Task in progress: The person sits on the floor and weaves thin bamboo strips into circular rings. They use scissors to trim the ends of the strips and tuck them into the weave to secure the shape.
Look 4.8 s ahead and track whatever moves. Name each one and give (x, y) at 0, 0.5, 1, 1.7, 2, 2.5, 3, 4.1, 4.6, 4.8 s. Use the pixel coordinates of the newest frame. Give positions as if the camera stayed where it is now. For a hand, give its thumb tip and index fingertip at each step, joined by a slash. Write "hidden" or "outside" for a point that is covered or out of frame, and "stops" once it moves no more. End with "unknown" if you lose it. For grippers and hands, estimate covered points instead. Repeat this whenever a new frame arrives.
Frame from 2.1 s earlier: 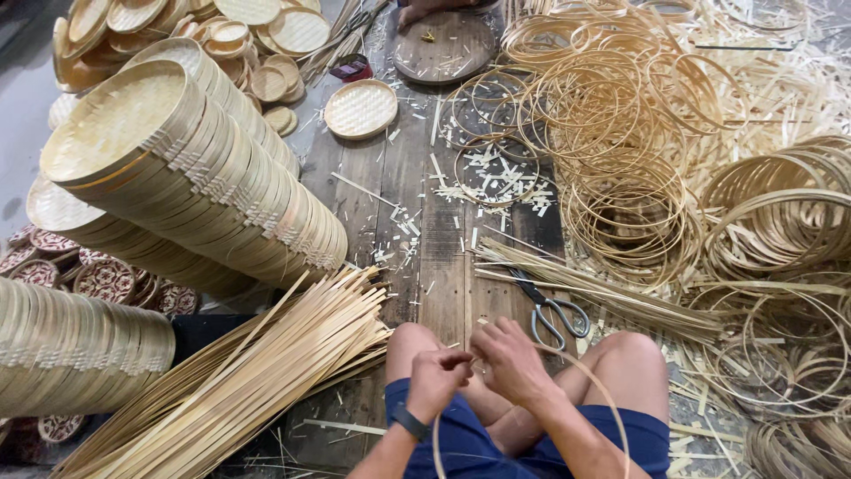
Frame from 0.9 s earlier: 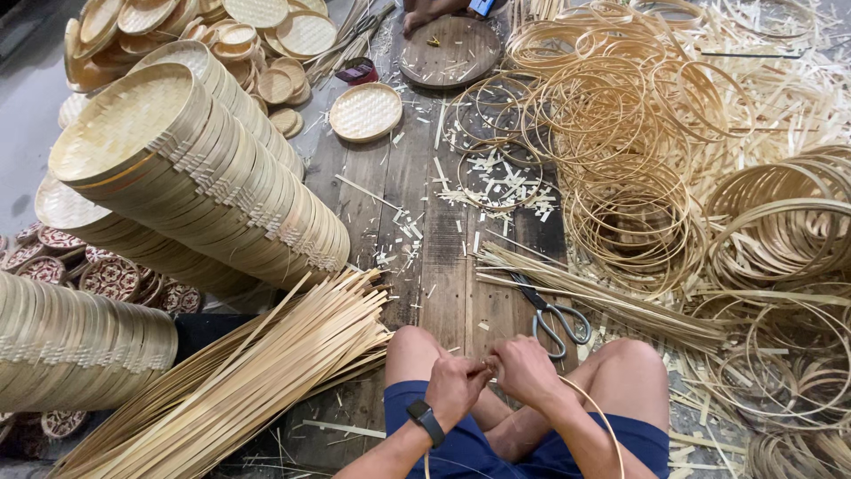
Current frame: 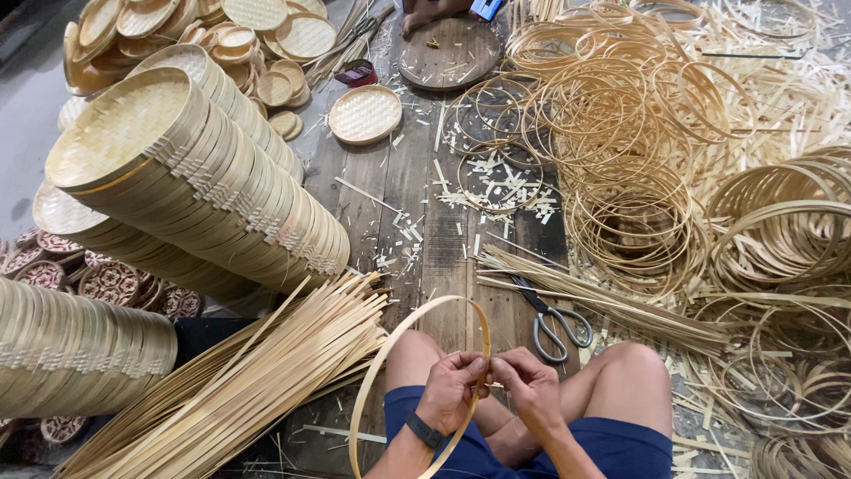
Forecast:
thin bamboo strip ring: (420, 392) (416, 399) (430, 387) (424, 379) (437, 380) (434, 370) (429, 378) (433, 301) (394, 357) (387, 370)
small round wooden stool: hidden hidden hidden hidden hidden hidden hidden outside outside (797, 447)
left hand: (479, 358)/(483, 356) (479, 361)/(487, 370) (481, 356)/(485, 377) (482, 356)/(486, 381) (482, 358)/(483, 375) (487, 361)/(492, 380) (489, 360)/(496, 384) (456, 314)/(456, 333) (418, 349)/(425, 369) (410, 362)/(420, 381)
right hand: (498, 365)/(494, 364) (496, 370)/(494, 374) (497, 379)/(494, 381) (497, 379)/(496, 383) (492, 380)/(498, 382) (501, 381)/(503, 386) (504, 386)/(503, 389) outside outside (759, 440)/(784, 456)

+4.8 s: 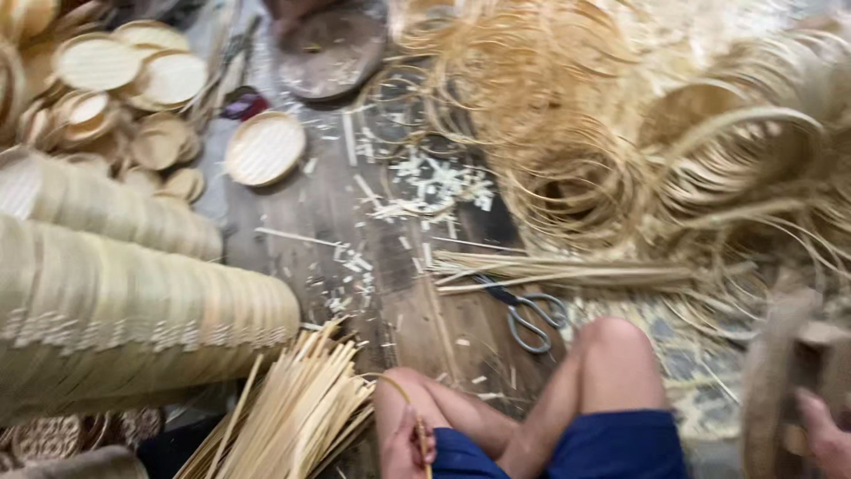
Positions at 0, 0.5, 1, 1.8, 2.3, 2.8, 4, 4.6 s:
thin bamboo strip ring: (386, 423) (410, 405) (417, 404) (413, 407) (416, 420) (423, 419) (557, 411) (565, 406)
small round wooden stool: (799, 390) (348, 240) (324, 18) stops
left hand: (406, 405)/(422, 421) (421, 378)/(436, 392) (428, 369)/(443, 381) (448, 385)/(465, 396) (472, 395)/(488, 415) (490, 413)/(498, 411) (483, 413)/(482, 409) (489, 410)/(491, 408)
right hand: (760, 382)/(785, 386) (410, 292)/(404, 266) (362, 263)/(361, 265) (471, 394)/(468, 398) (494, 398)/(492, 402) (505, 395)/(504, 396) (493, 414)/(489, 403) (491, 408)/(486, 396)

